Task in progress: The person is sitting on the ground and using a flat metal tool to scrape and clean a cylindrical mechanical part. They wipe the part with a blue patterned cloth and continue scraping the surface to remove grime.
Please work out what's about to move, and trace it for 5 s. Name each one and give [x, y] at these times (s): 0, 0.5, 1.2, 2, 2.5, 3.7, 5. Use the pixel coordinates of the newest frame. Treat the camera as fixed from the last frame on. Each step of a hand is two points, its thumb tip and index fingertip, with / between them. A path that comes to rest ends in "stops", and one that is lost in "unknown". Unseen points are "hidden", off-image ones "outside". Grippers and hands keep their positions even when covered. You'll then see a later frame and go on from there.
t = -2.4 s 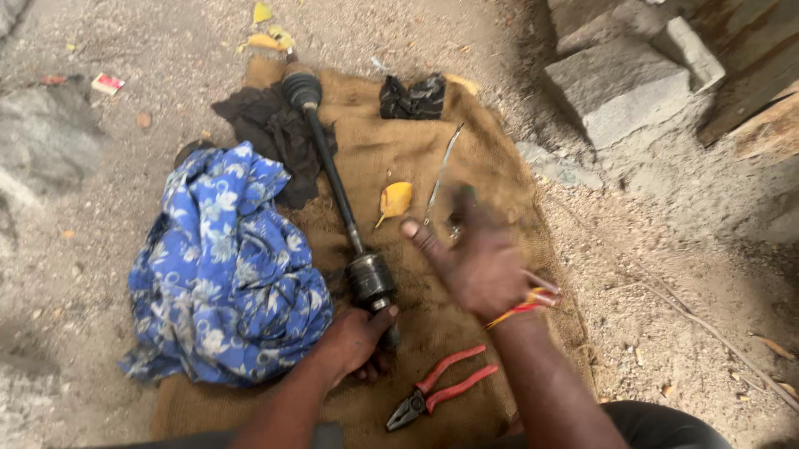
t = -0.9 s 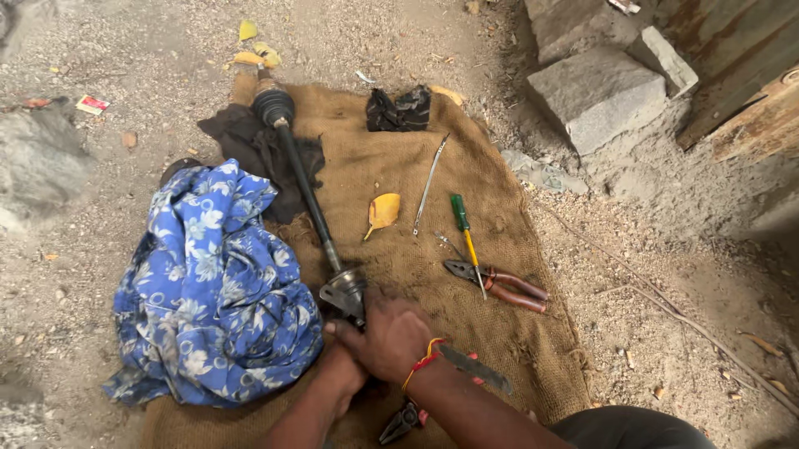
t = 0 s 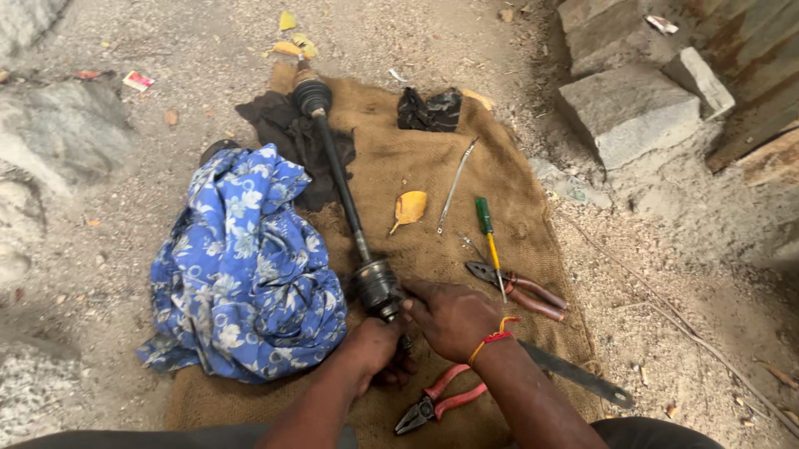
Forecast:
black drive axle shaft: [350, 210] [356, 213] [357, 215] [356, 212] [359, 209] [365, 206] [368, 205]
left hand: [406, 311]/[410, 338] [406, 316]/[410, 344] [407, 317]/[411, 344] [407, 316]/[409, 342] [410, 308]/[409, 343] [398, 319]/[385, 329] [400, 315]/[397, 327]
right hand: [407, 305]/[408, 284] [409, 298]/[409, 286] [412, 300]/[415, 289] [414, 299]/[413, 291] [408, 300]/[411, 286] [423, 295]/[412, 279] [411, 297]/[405, 277]

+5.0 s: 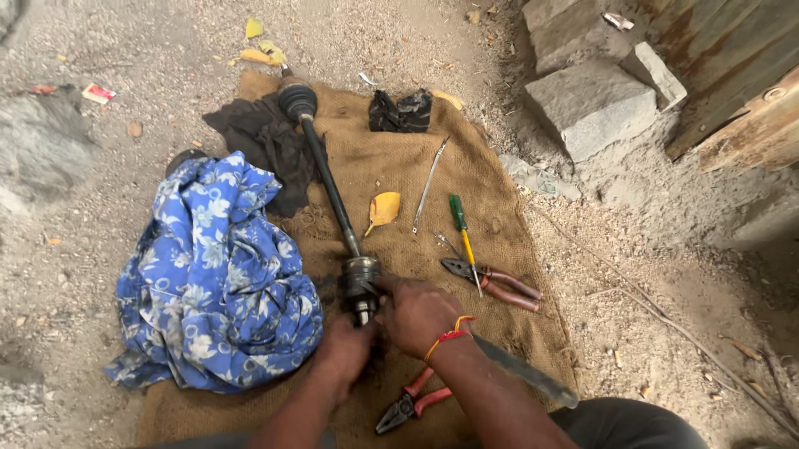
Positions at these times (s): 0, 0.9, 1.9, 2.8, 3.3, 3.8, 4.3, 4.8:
black drive axle shaft: [340, 210] [355, 206] [349, 212] [353, 206] [356, 208] stops
left hand: [377, 318]/[375, 330] [375, 330]/[368, 347] [373, 336]/[363, 349] [371, 335]/[364, 348] [370, 315]/[356, 328] [365, 321]/[344, 327] [364, 326]/[345, 330] [368, 323]/[351, 325]
right hand: [384, 299]/[379, 280] [386, 304]/[385, 288] [381, 305]/[380, 292] [378, 307]/[376, 291] [388, 293]/[386, 276] [390, 302]/[385, 287] [374, 311]/[372, 291] [371, 314]/[370, 296]

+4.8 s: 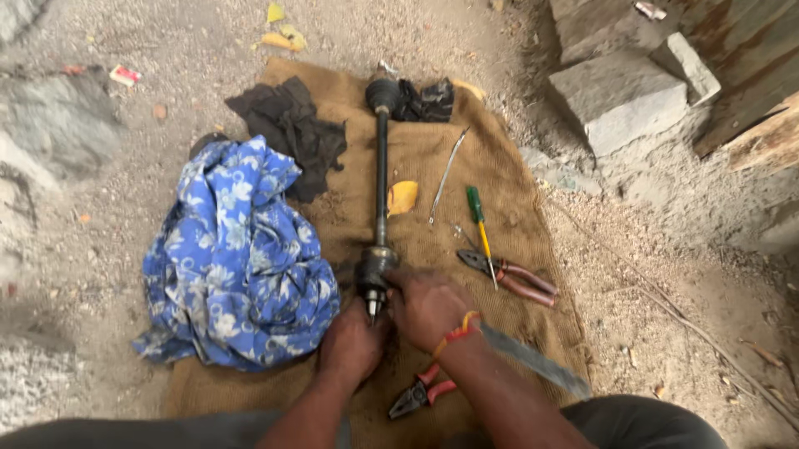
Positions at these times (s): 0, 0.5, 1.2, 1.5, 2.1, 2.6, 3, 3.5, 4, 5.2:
flat metal scraper blade: [484, 332] [489, 325] [480, 331] [467, 323] [455, 300] [455, 309] [449, 308] [447, 307] [470, 230] [572, 178]
blue floral cloth: [238, 259] [238, 259] [238, 259] [238, 259] [238, 259] [238, 259] [238, 259] [238, 259] [238, 259] [276, 254]
left hand: [387, 311]/[369, 312] [389, 312]/[368, 314] [389, 316]/[369, 316] [386, 312]/[369, 313] [391, 302]/[377, 312] [378, 315]/[360, 315] [380, 306]/[357, 314] [380, 312]/[358, 312] [382, 322]/[350, 318] [402, 280]/[397, 264]
right hand: [391, 302]/[390, 284] [395, 297]/[390, 276] [404, 271]/[406, 251] [393, 282]/[400, 270] [414, 268]/[420, 248] [404, 268]/[406, 249] [399, 277]/[408, 265] [389, 264]/[396, 249] [448, 223]/[439, 237] [545, 184]/[526, 194]

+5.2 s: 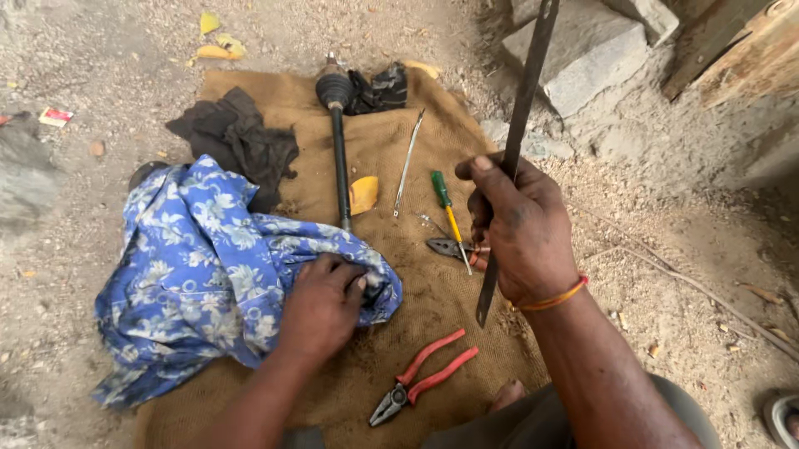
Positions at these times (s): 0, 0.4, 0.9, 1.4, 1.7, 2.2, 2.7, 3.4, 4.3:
black drive axle shaft: [343, 200] [343, 200] [343, 200] [343, 200] [343, 200] [320, 208] [326, 199] [321, 199] [314, 195]
flat metal scraper blade: [513, 150] [539, 144] [531, 137] [449, 238] [430, 259] [432, 269] stops
blue floral cloth: [215, 279] [206, 272] [209, 281] [207, 295] [211, 287] [192, 289] [200, 290] [213, 298] [253, 285]
left hand: [363, 281]/[356, 266] [364, 270]/[310, 233] [339, 311]/[307, 281] [323, 339]/[304, 339] [300, 318]/[297, 327] [247, 239]/[272, 252] [254, 249]/[285, 263] [308, 262]/[335, 277] [318, 244]/[339, 263]
right hand: [480, 161]/[464, 175] [493, 163]/[481, 171] [495, 160]/[486, 167] [422, 236]/[443, 218] [391, 264]/[400, 251] [327, 307]/[319, 326] [332, 293]/[338, 311] [343, 312]/[336, 312] [315, 321]/[316, 331]

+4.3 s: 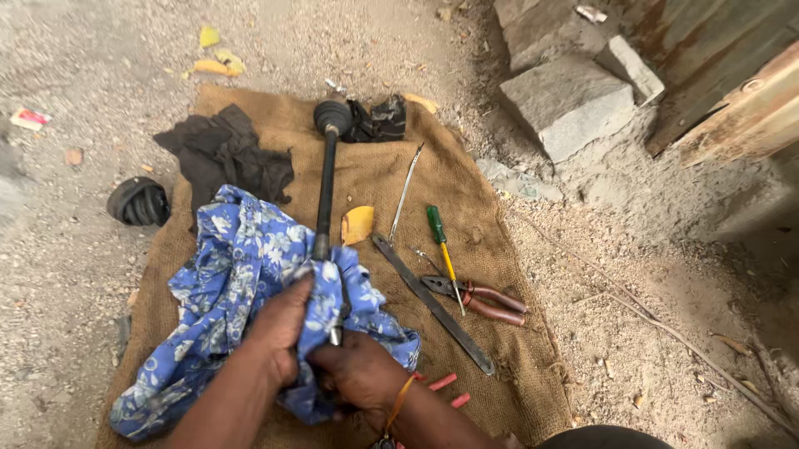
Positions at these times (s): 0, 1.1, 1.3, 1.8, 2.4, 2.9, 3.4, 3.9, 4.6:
black drive axle shaft: [323, 224] [342, 220] [340, 229] [342, 226] [340, 228] [331, 232] [338, 222] [344, 213] [356, 217]
blue floral cloth: [247, 312] [256, 310] [256, 313] [254, 311] [261, 312] [252, 325] [249, 314] [255, 317] [259, 323]
left hand: [318, 272]/[338, 292] [326, 308]/[356, 330] [334, 325]/[353, 339] [344, 336]/[359, 340] [303, 331]/[315, 343] [304, 322]/[318, 346] [317, 322]/[339, 337] [339, 310]/[351, 329] [308, 332]/[329, 348]
right hand: [311, 354]/[311, 365] [314, 324]/[327, 367] [312, 360]/[352, 375] [311, 378]/[333, 353] [378, 318]/[399, 298] [353, 346]/[369, 301] [353, 364]/[358, 359] [400, 247]/[389, 246] [389, 250]/[348, 261]

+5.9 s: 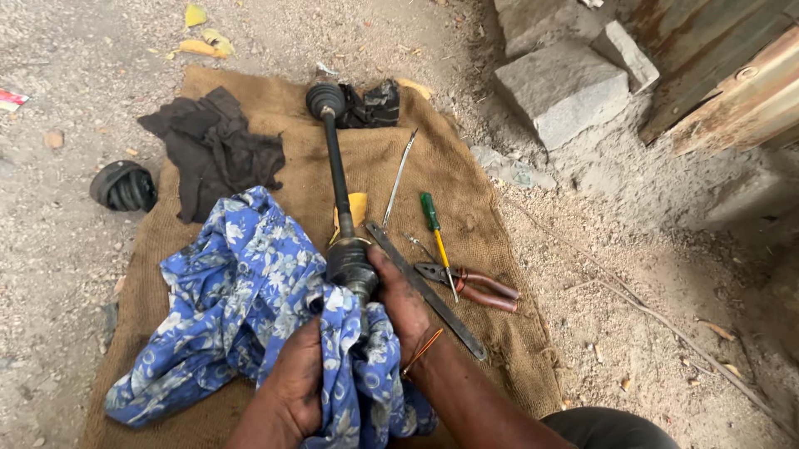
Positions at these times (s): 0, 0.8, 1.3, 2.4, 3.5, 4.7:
black drive axle shaft: [342, 202] [337, 216] [338, 208] [340, 214] [331, 215] [319, 224]
blue floral cloth: [250, 312] [238, 320] [156, 287] [156, 268] [117, 251] [121, 286]
left hand: [343, 312]/[365, 326] [363, 358]/[353, 364] [154, 284]/[149, 298] [222, 292]/[168, 303] [177, 292]/[144, 282] [327, 365]/[281, 384]
right hand: [371, 250]/[333, 271] [349, 267]/[329, 284] [364, 264]/[331, 292] [341, 278]/[333, 304] [337, 276]/[320, 313] [383, 293]/[407, 273]

